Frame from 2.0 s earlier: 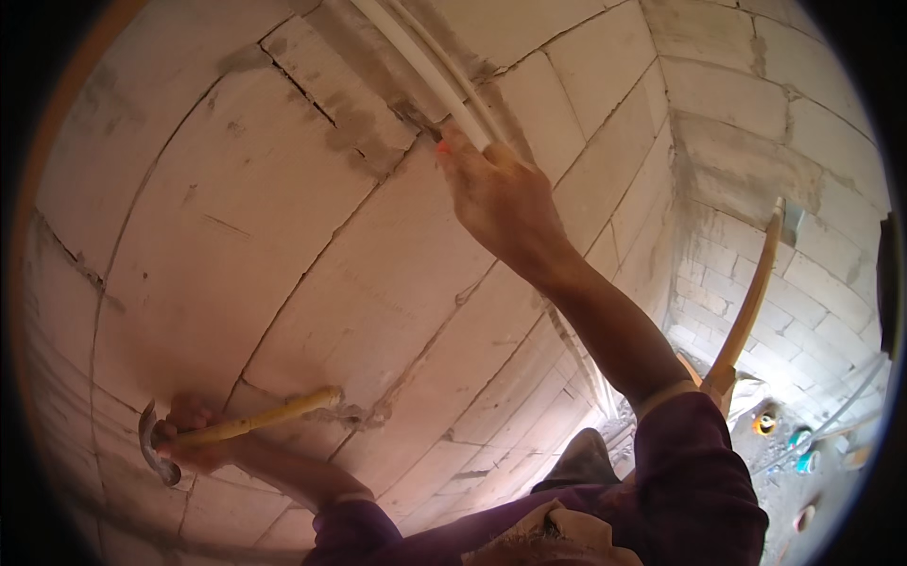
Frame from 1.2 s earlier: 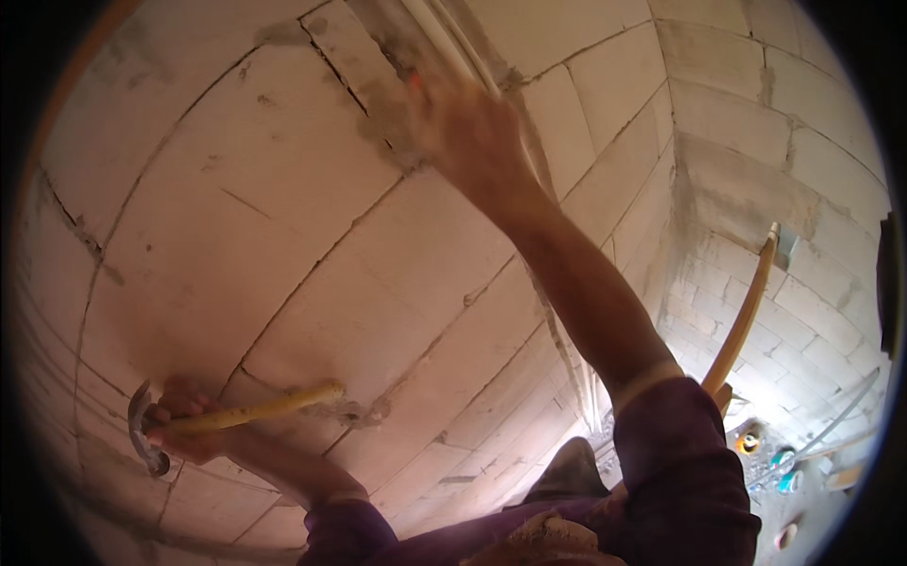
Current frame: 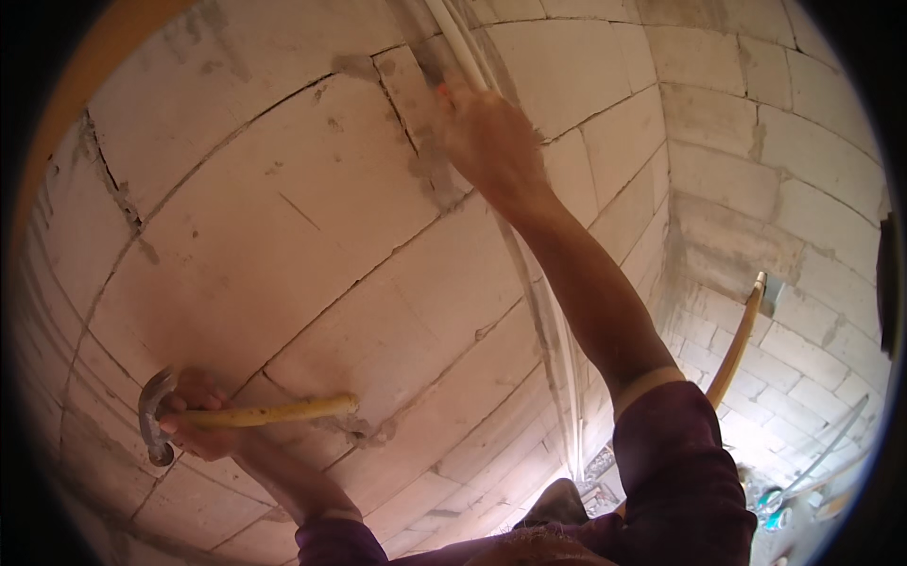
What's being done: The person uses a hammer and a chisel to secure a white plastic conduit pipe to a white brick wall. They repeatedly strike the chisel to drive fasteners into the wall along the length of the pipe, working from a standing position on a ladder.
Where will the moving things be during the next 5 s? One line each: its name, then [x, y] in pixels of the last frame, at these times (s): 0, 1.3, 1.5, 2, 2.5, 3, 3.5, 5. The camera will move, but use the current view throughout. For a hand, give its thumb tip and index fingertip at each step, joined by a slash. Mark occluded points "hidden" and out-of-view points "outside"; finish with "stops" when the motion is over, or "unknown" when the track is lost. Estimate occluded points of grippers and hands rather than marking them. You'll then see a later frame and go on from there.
claw hammer with yellow wooden handle: [234, 417] [237, 408] [233, 409] [235, 409] [234, 408] [216, 400] [203, 383] [190, 395]
chisel with orange handle: [442, 91] [430, 49] [423, 57] [402, 5] [494, 181] [670, 394] [630, 452] [604, 495]
left hand: [160, 425]/[176, 400] [166, 411]/[180, 389] [159, 415]/[175, 395] [166, 417]/[182, 394] [154, 412]/[175, 390] [143, 378]/[174, 385] [147, 354]/[162, 367] [136, 361]/[153, 366]
right hand: [446, 91]/[454, 92] [434, 52]/[446, 49] [429, 73]/[437, 72] [406, 11]/[421, 14] [496, 187]/[507, 187] [656, 408]/[661, 402] [635, 458]/[631, 453] [608, 492]/[611, 491]

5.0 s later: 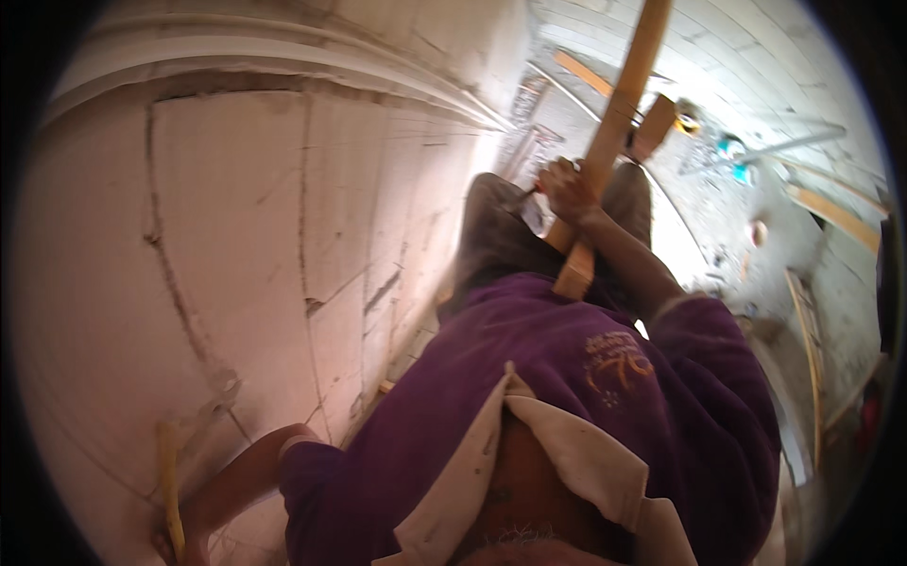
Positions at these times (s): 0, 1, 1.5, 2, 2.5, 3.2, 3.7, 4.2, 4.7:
claw hammer with yellow wooden handle: [173, 509] [180, 487] [176, 482] [189, 490] stops
chisel with orange handle: [539, 188] [545, 186] [541, 182] [463, 128] [320, 106] [306, 97] [303, 95] [292, 105] [290, 81]
left hand: [162, 558]/[160, 539] [163, 545]/[165, 530] [165, 538]/[170, 525] [182, 555]/[188, 541] [184, 548]/[181, 546] [182, 547]/[176, 548] [176, 538]/[174, 541] [175, 539]/[179, 536] [180, 545]/[188, 532]
right hand: [541, 183]/[546, 179] [542, 181]/[548, 177] [542, 180]/[548, 175] [452, 149]/[463, 126] [313, 131]/[321, 104] [296, 119]/[308, 98] [286, 120]/[321, 94] [280, 114]/[321, 128] [280, 97]/[324, 88]

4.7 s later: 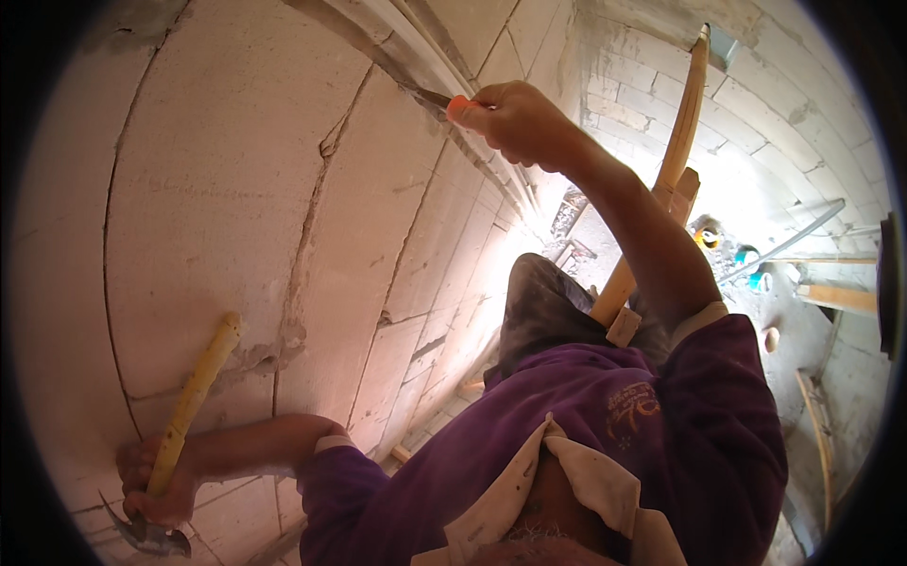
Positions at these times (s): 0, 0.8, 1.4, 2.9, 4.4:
claw hammer with yellow wooden handle: [174, 439] [174, 442] [179, 441] [162, 451] [183, 470]
chisel with orange handle: [459, 109] [477, 97] [433, 69] [516, 179] [468, 110]
left hand: [131, 495]/[149, 490] [131, 491]/[149, 486] [133, 509]/[136, 488] [117, 504]/[121, 491] [130, 502]/[131, 518]
right hand: [454, 114]/[475, 126] [457, 114]/[468, 95] [416, 78]/[429, 71] [510, 191]/[516, 172] [468, 122]/[465, 103]

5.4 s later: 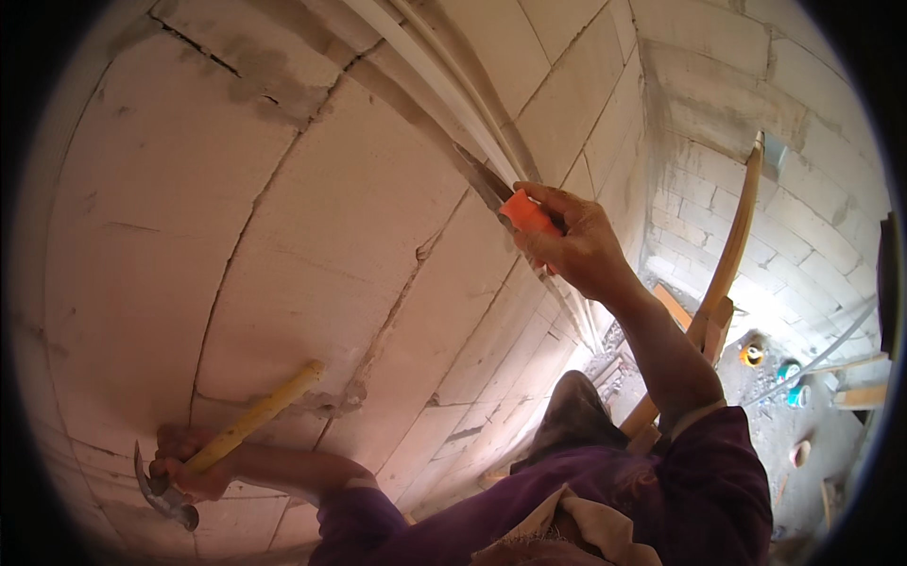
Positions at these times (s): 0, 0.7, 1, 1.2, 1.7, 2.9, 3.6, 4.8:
claw hammer with yellow wooden handle: [217, 449] [209, 429] [386, 397] [512, 355] [516, 360] [622, 346] [668, 311] [639, 307]
chisel with orange handle: [520, 212] [591, 275] [557, 281] [558, 284] [553, 314] [544, 386] [226, 24] [267, 30]
left hand: [165, 461]/[188, 471] [148, 440]/[175, 445] [320, 398]/[338, 361] [513, 329]/[514, 307] [524, 333]/[512, 287] [550, 411]/[561, 374] [245, 21]/[222, 3] [313, 20]/[277, 18]
right hand: [521, 235]/[518, 200] [593, 292]/[584, 260] [565, 280]/[546, 284] [553, 303]/[545, 280] [565, 340]/[550, 334] [612, 354]/[598, 351] [657, 320]/[657, 338] [635, 320]/[625, 326]

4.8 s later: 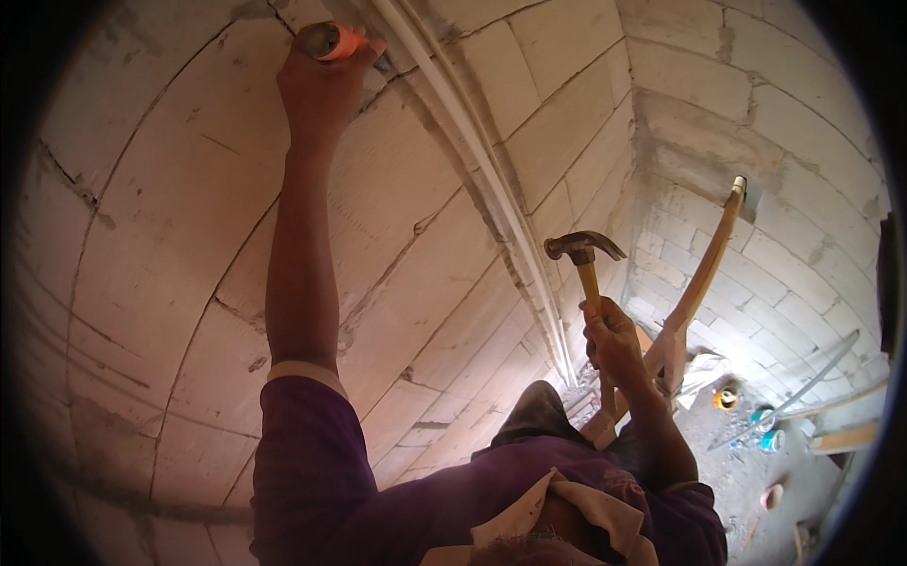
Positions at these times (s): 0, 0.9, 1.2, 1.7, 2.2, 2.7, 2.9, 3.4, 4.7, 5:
claw hammer with yellow wooden handle: [592, 297] [557, 187] [530, 92] [474, 72] [495, 77] [606, 79] [687, 144] [637, 148] [592, 114] [618, 148]
chisel with orange handle: [344, 42] [358, 51] [368, 45] [386, 43] [393, 43] [360, 18] [346, 9] [407, 16] [328, 75] [351, 53]
left hand: [377, 44]/[352, 36] [387, 54]/[372, 45] [404, 50]/[381, 40] [408, 51]/[391, 39] [414, 50]/[392, 37] [431, 9]/[418, 2] [377, 3]/outside [437, 37]/[399, 25] [337, 55]/[326, 51] [374, 52]/[357, 43]
right hand: [588, 306]/[580, 314] [554, 207]/[554, 210] [506, 127]/[523, 102] [467, 106]/[500, 94] [495, 104]/[511, 102] [587, 92]/[581, 112] [664, 151]/[647, 163] [624, 150]/[618, 185] [576, 117]/[564, 141] [604, 150]/[594, 183]

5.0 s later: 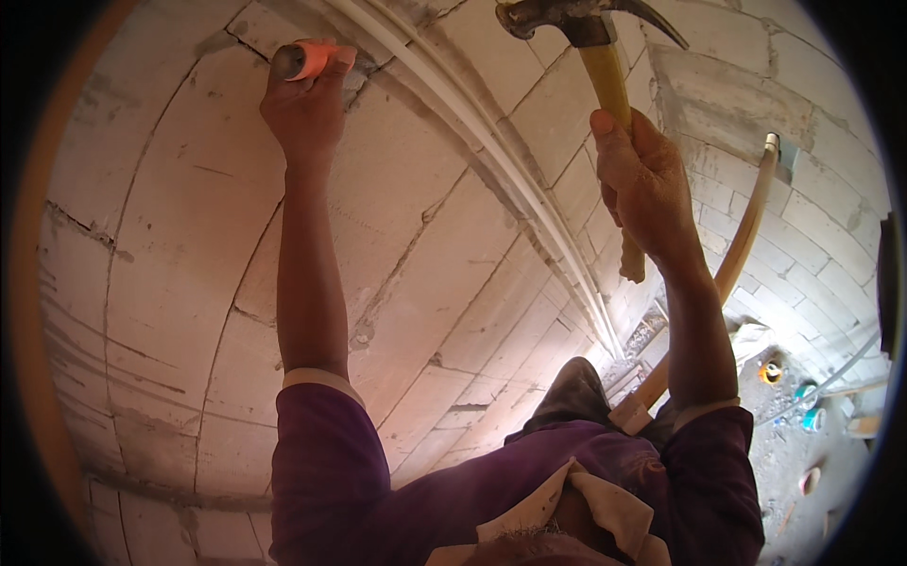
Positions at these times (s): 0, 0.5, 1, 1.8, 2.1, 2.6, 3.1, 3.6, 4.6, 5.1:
claw hammer with yellow wooden handle: [614, 110] [551, 109] [444, 73] [627, 100] [639, 119] [613, 34] [567, 42] [635, 92] [487, 73] [532, 40]
chisel with orange handle: [320, 58] [327, 69] [348, 67] [342, 16] [343, 46] [401, 19] [393, 33] [327, 73] [356, 70] [416, 18]
left hand: [342, 52]/[324, 48] [360, 65]/[344, 53] [380, 62]/[360, 54] [356, 8]/[338, 10] [379, 47]/[355, 40] [415, 31]/[396, 26] [420, 46]/[390, 35] [344, 64]/[323, 59] [394, 65]/[371, 56] [427, 30]/[406, 21]
right hand: [596, 114]/[594, 152] [538, 119]/[544, 142] [426, 108]/[475, 106] [609, 108]/[603, 133] [622, 124]/[613, 157] [548, 36]/[545, 63] [480, 70]/[500, 86] [610, 89]/[604, 128] [463, 102]/[500, 110] [523, 70]/[543, 92]

